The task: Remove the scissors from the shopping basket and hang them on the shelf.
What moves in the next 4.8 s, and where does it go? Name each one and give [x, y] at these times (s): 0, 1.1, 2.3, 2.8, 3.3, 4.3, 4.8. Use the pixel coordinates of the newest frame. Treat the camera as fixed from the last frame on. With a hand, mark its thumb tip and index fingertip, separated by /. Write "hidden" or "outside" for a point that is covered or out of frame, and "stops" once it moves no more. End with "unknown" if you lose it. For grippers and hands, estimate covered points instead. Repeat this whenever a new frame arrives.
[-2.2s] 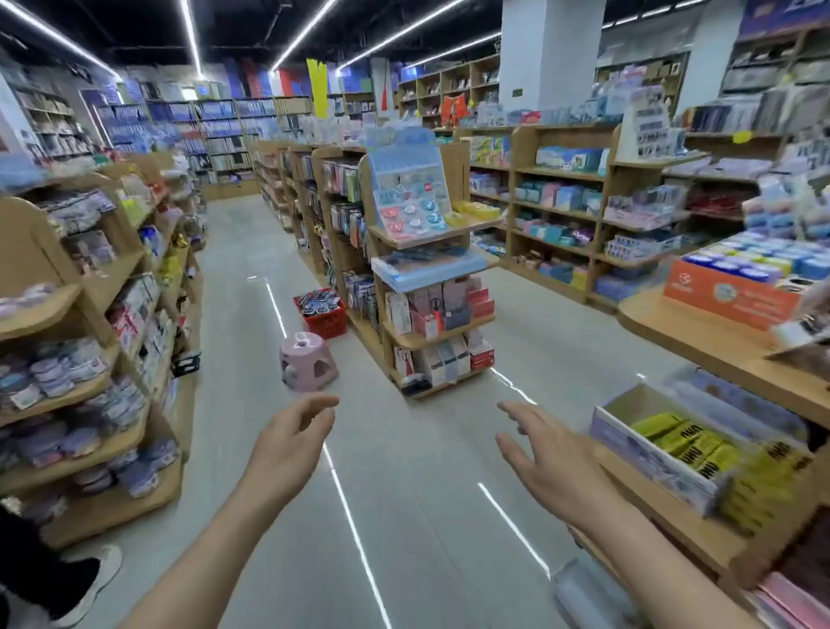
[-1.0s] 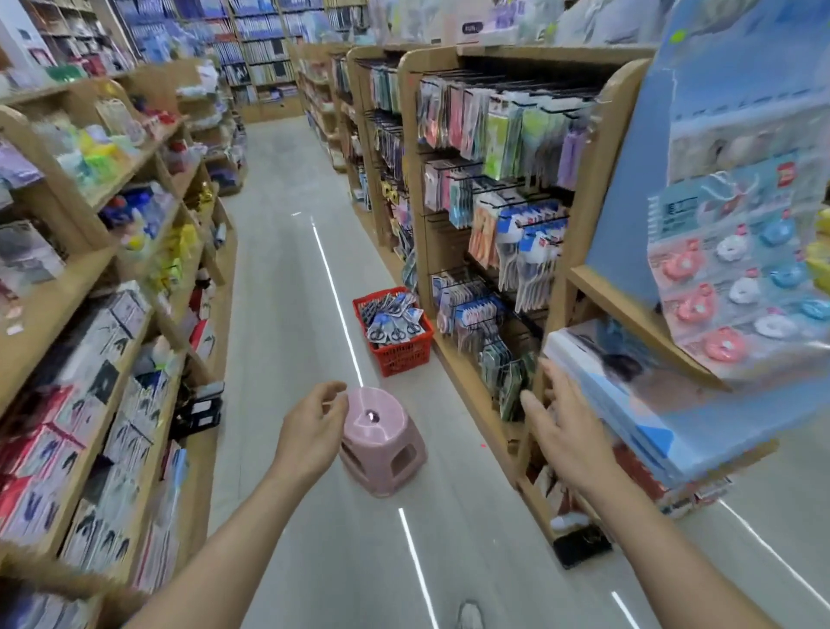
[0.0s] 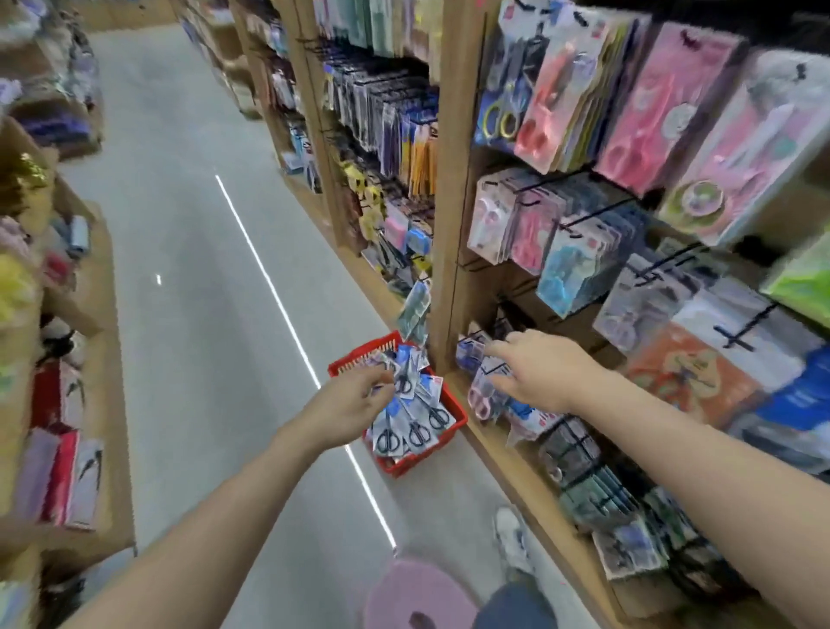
black scissors in blue-white pack: hidden [388, 435] [388, 435] [388, 435] [388, 435] [391, 435] [378, 422]
scissors in white blister pack with yellow label: hidden [391, 373] [407, 382] [400, 366] [378, 355] [416, 390] [424, 390]
scissors in white blister pack with yellow label: hidden hidden [424, 385] [413, 365] [410, 354] [430, 395] [439, 392]
left hand: [392, 382]/[397, 384] [387, 374]/[377, 353] [406, 394]/[410, 362] [397, 370]/[403, 361] [393, 357]/[376, 343] [397, 425]/[384, 418] [385, 415]/[384, 390]
right hand: [484, 372]/[486, 351] [395, 374]/[399, 360] [408, 369]/[419, 378] [412, 381]/[410, 373] [408, 366]/[407, 357] [410, 380]/[423, 356] [420, 376]/[440, 345]

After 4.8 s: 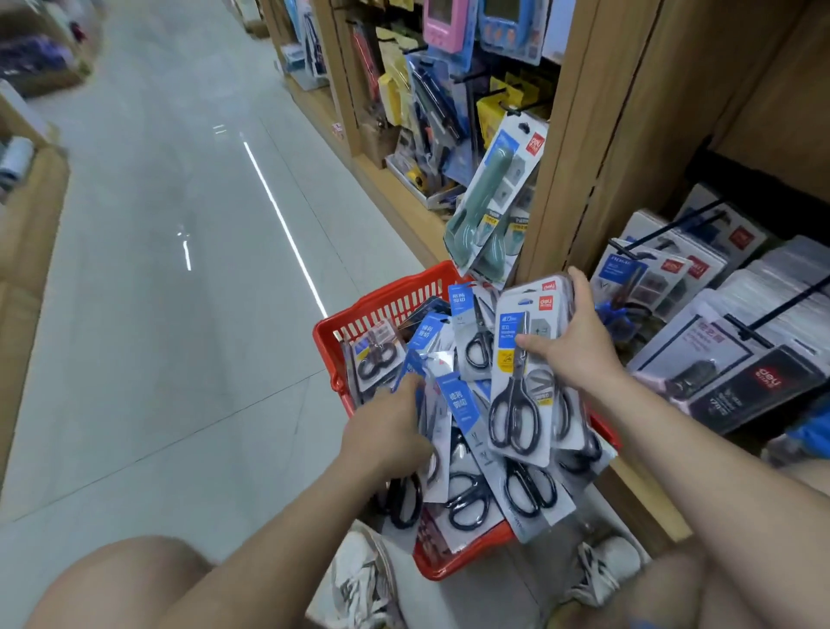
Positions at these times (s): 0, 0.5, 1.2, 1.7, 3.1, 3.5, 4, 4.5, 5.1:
black scissors in blue-white pack: [406, 454] [505, 339] [823, 318] outside hidden hidden hidden hidden hidden
scissors in white blister pack with yellow label: [524, 376] [594, 343] outside hidden hidden hidden hidden hidden hidden
scissors in white blister pack with yellow label: [565, 383] [625, 356] outside hidden hidden hidden hidden hidden hidden
left hand: [425, 440]/[421, 374] [532, 299]/[493, 252] outside/[820, 232] outside unknown
right hand: [513, 341]/[562, 265] [566, 248]/[610, 169] outside unknown

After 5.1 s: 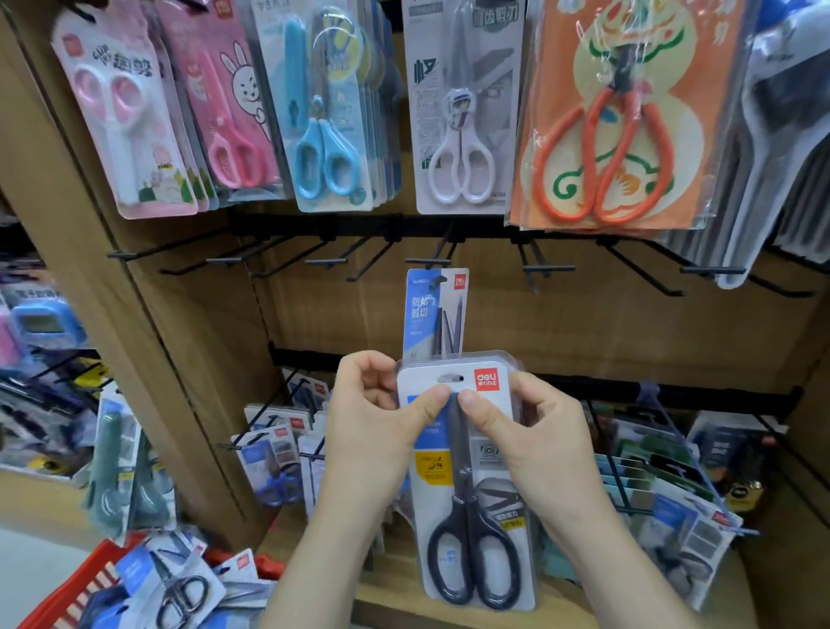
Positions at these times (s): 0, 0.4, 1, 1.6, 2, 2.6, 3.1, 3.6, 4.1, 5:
scissors in white blister pack with yellow label: [464, 482] [450, 407] [441, 368] [445, 306] [455, 263] [455, 263] hidden hidden hidden hidden
scissors in white blister pack with yellow label: [519, 419] [519, 411] [535, 463] [477, 432] [448, 427] [435, 390] [435, 355] [443, 324] [453, 309] [453, 309]
black scissors in blue-white pack: hidden hidden hidden hidden hidden hidden hidden hidden [277, 620] [257, 607]
left hand: [446, 386]/[402, 364] [405, 332]/[404, 326] [409, 296]/[407, 289] [426, 272]/[414, 278] [418, 331]/[422, 322] [414, 303]/[420, 306] [422, 388]/[407, 346] [427, 355]/[412, 291] [295, 511]/[313, 481] outside
right hand: [461, 391]/[463, 379] [524, 360]/[513, 347] [549, 377]/[570, 339] [501, 343]/[500, 325] [473, 329]/[481, 304] [457, 353]/[486, 296] [455, 352]/[463, 335] [446, 380]/[472, 298] [467, 398]/[479, 343] outside/[307, 556]

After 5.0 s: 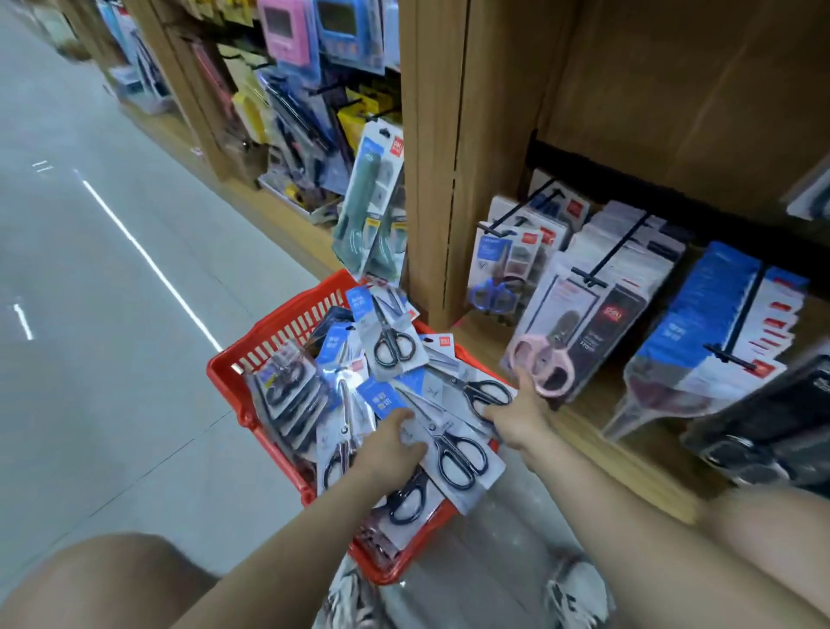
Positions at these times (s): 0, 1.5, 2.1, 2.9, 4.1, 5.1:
black scissors in blue-white pack: [434, 441] [440, 395] [498, 398] [489, 379] outside outside
black scissors in blue-white pack: [464, 385] [519, 376] [473, 422] [478, 410] hidden outside
black scissors in blue-white pack: [385, 331] [385, 331] [388, 326] [394, 369] outside outside
left hand: [422, 443]/[414, 415] [413, 358]/[414, 346] [391, 330]/[387, 334] [396, 380]/[377, 343] outside outside
right hand: [473, 412]/[506, 367] [509, 410]/[488, 399] [494, 405]/[488, 394] [485, 379]/[468, 371] outside outside

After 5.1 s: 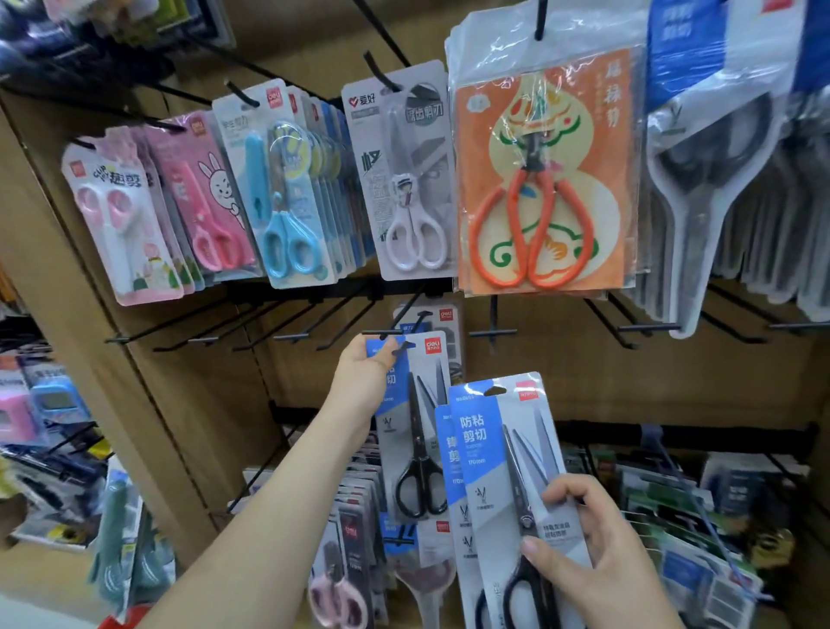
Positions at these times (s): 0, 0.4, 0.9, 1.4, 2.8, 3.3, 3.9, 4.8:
black scissors in blue-white pack: [519, 512] [479, 497] [434, 545] [408, 457] [413, 330] hidden hidden hidden
black scissors in blue-white pack: [456, 519] [413, 510] [359, 552] [238, 561] [386, 453] [406, 410] [426, 378] hidden
black scissors in blue-white pack: [415, 425] [423, 363] [406, 379] [406, 379] hidden hidden hidden hidden
left hand: [394, 335]/[401, 348] [400, 333]/[397, 336] [408, 468]/[414, 452] [253, 481]/[259, 477] [382, 406]/[360, 374] [406, 461]/[391, 379] [393, 471]/[400, 421] outside
right hand: [517, 556]/[538, 513] [468, 521]/[517, 429] [438, 466]/[437, 444] [409, 368]/[401, 354] [430, 391]/[427, 421] [436, 376]/[433, 381] [451, 420]/[460, 402] outside

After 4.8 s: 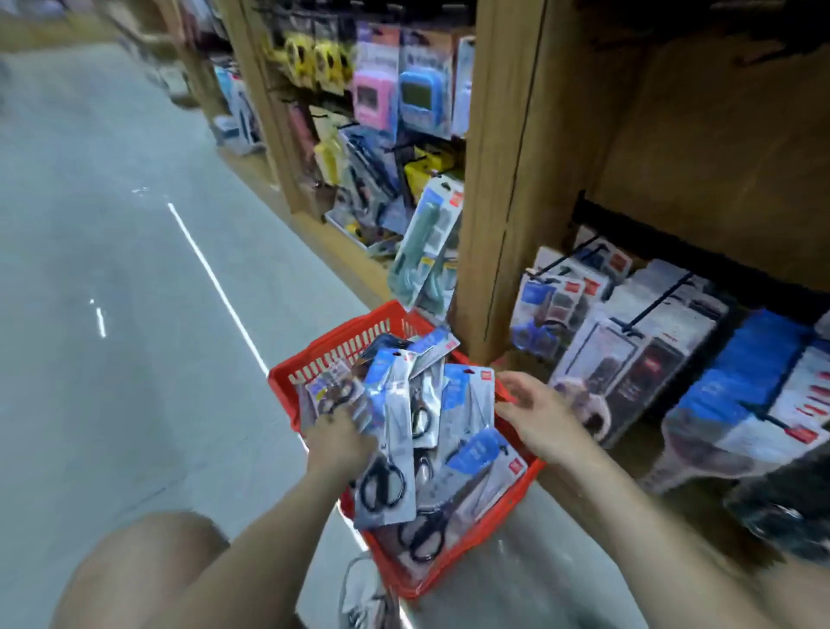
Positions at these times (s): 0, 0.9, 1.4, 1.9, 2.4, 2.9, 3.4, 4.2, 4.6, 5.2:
scissors in dark blue and yellow pack: hidden [298, 414] [440, 389] [462, 425] [473, 419] [460, 414] [568, 420] outside outside outside
black scissors in blue-white pack: [385, 441] [406, 450] [456, 437] [494, 452] [503, 466] [486, 465] [585, 463] outside outside outside
scissors in white blister pack with yellow label: [335, 389] [335, 389] [335, 389] [340, 384] [333, 387] [368, 339] [523, 376] outside outside outside
left hand: [371, 426]/[362, 416] [277, 397]/[276, 379] [432, 448]/[439, 420] [362, 388]/[349, 383] [362, 404]/[328, 393] [333, 389]/[342, 346] [477, 411]/[461, 323] outside outside outside
right hand: [495, 410]/[489, 386] [412, 437]/[393, 437] [430, 378]/[436, 416] [468, 446]/[466, 424] [476, 434]/[477, 422] [474, 419]/[456, 410] [553, 354]/[531, 382] outside outside outside

